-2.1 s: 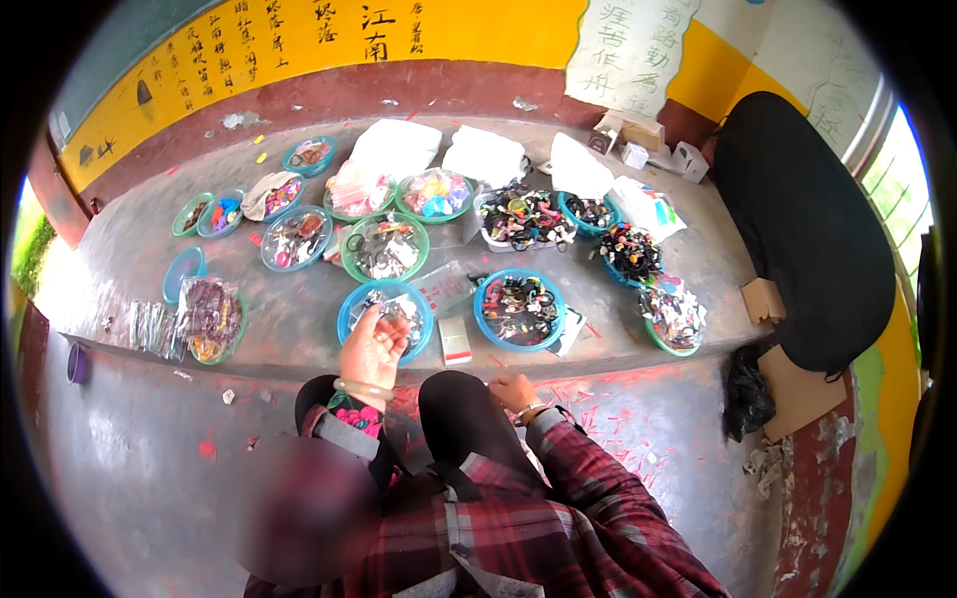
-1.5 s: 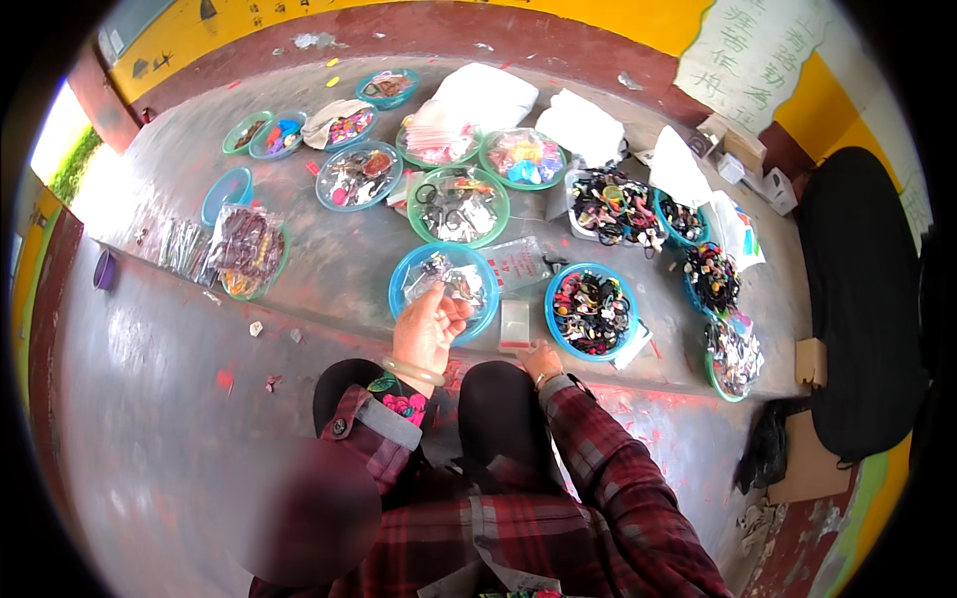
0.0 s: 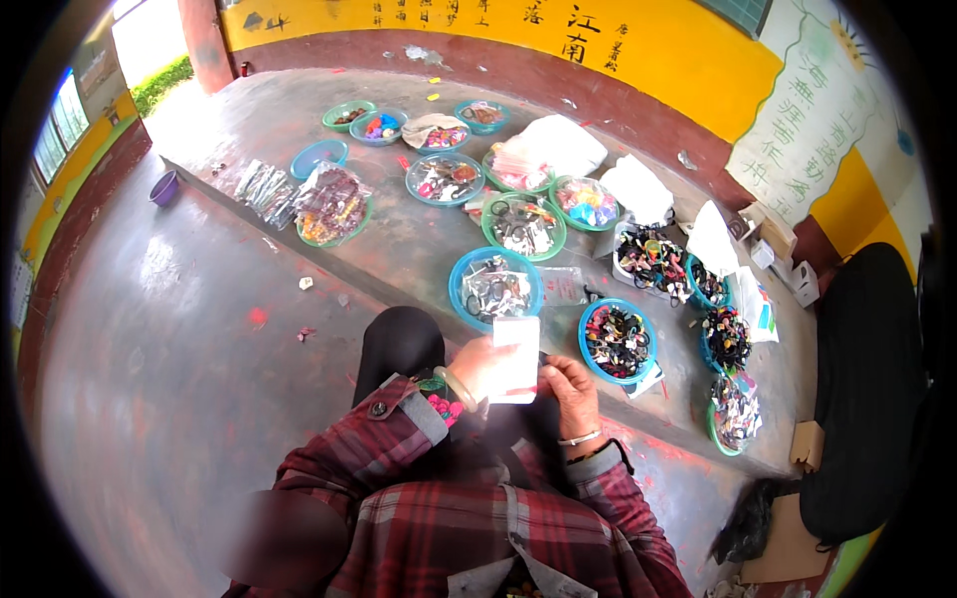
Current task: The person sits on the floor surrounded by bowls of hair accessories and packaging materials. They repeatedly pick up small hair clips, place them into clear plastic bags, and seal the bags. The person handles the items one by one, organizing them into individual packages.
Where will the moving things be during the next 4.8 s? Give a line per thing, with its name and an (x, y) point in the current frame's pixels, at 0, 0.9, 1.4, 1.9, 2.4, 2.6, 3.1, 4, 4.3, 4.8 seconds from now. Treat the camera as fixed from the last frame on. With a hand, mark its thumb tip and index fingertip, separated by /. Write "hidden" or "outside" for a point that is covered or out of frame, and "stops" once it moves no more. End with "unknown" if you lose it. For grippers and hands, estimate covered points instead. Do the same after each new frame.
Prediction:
stack of small plastic bags with red strip: (514, 360) (502, 398) (502, 400) (502, 399) (509, 392) (510, 391) (518, 389) (504, 349) (530, 341) (555, 344)
single small clear plastic bag: hidden hidden hidden hidden hidden hidden hidden (512, 398) (522, 372) (507, 364)
left hand: (516, 347)/(526, 342) (510, 386)/(516, 381) (511, 387)/(517, 384) (513, 390)/(519, 384) (514, 393)/(522, 383) (515, 394)/(522, 384) (515, 400)/(524, 387) (507, 365)/(510, 349) (502, 360)/(505, 353) (499, 365)/(505, 363)
right hand: (549, 373)/(549, 361) (517, 371)/(522, 363) (523, 374)/(527, 369) (521, 375)/(524, 372) (538, 363)/(538, 369) (543, 362)/(543, 369) (556, 355)/(553, 367) (522, 390)/(521, 394) (544, 364)/(543, 367) (563, 352)/(563, 358)

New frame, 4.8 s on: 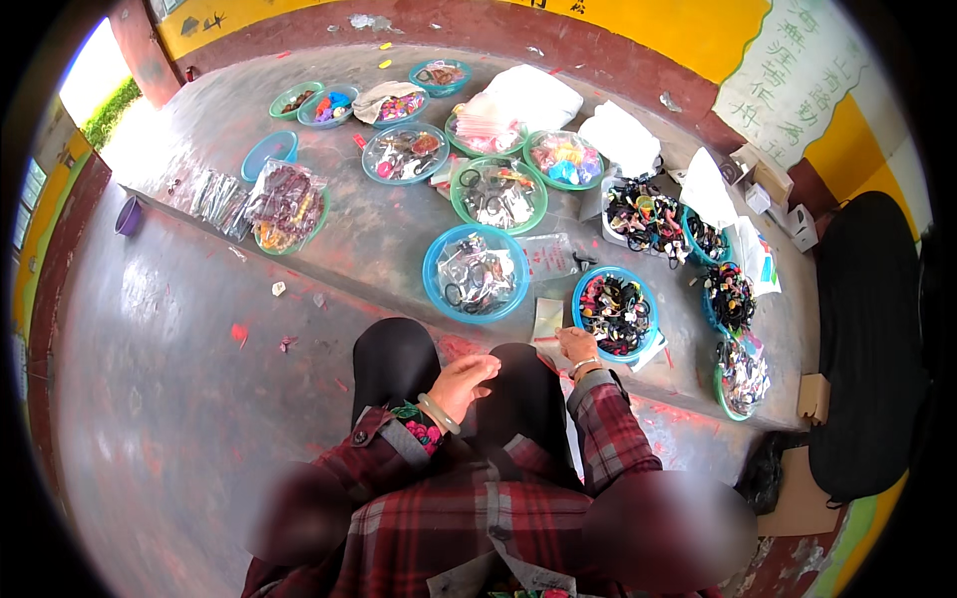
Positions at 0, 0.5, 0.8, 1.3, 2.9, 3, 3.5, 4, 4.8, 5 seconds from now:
single small clear plastic bag: (496, 363) (528, 356) (512, 357) (519, 381) (505, 363) stops
left hand: (488, 367)/(494, 362) (503, 373)/(509, 362) (499, 387)/(502, 338) (485, 390)/(511, 355) (495, 371)/(498, 371) (494, 371)/(498, 371) (494, 374)/(498, 373) (494, 372)/(494, 373) stops
right hand: (557, 330)/(558, 336) (580, 325)/(573, 330) (547, 343)/(539, 348) (537, 353)/(531, 362) (514, 372)/(515, 372) stops

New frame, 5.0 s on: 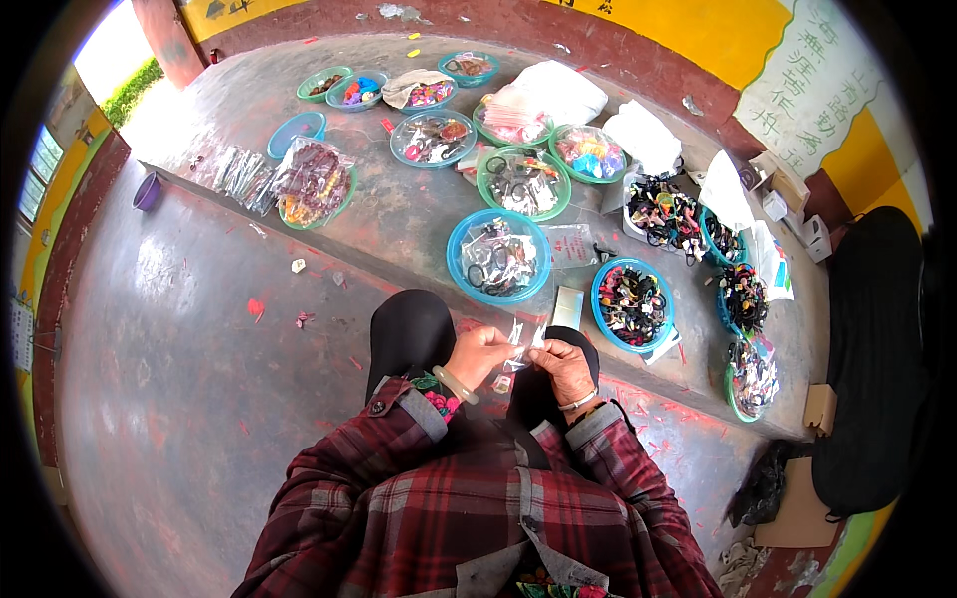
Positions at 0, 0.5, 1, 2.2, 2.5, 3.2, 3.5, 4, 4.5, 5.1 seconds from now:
single small clear plastic bag: (523, 344) (525, 341) (534, 332) (519, 377) (519, 358) (510, 360) (523, 353) (520, 349) (532, 354) (531, 358)
left hand: (516, 350)/(509, 353) (518, 351)/(514, 351) (499, 316)/(516, 321) (518, 367)/(520, 362) (509, 349)/(509, 340) (510, 361)/(504, 352) (513, 355)/(512, 344) (509, 339)/(520, 338) (514, 345)/(527, 343) (520, 351)/(534, 342)
right hand: (533, 354)/(532, 352) (533, 355)/(536, 356) (558, 351)/(558, 344) (541, 372)/(540, 355) (540, 367)/(537, 365) (515, 372)/(515, 354) (533, 359)/(536, 358) (549, 345)/(545, 344) (554, 349)/(541, 352) (550, 361)/(532, 357)

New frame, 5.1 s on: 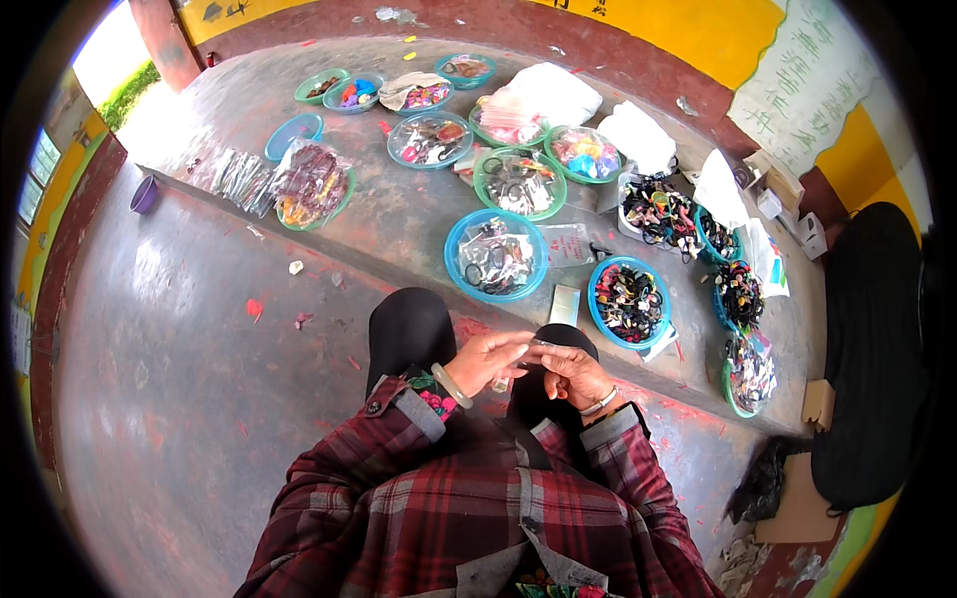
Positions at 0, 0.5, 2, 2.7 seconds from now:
left hand: (518, 348)/(532, 339) (513, 347)/(527, 336) (506, 347)/(514, 333) (507, 343)/(509, 334)
right hand: (548, 357)/(530, 353) (546, 357)/(527, 346) (522, 370)/(520, 365) (522, 376)/(519, 368)

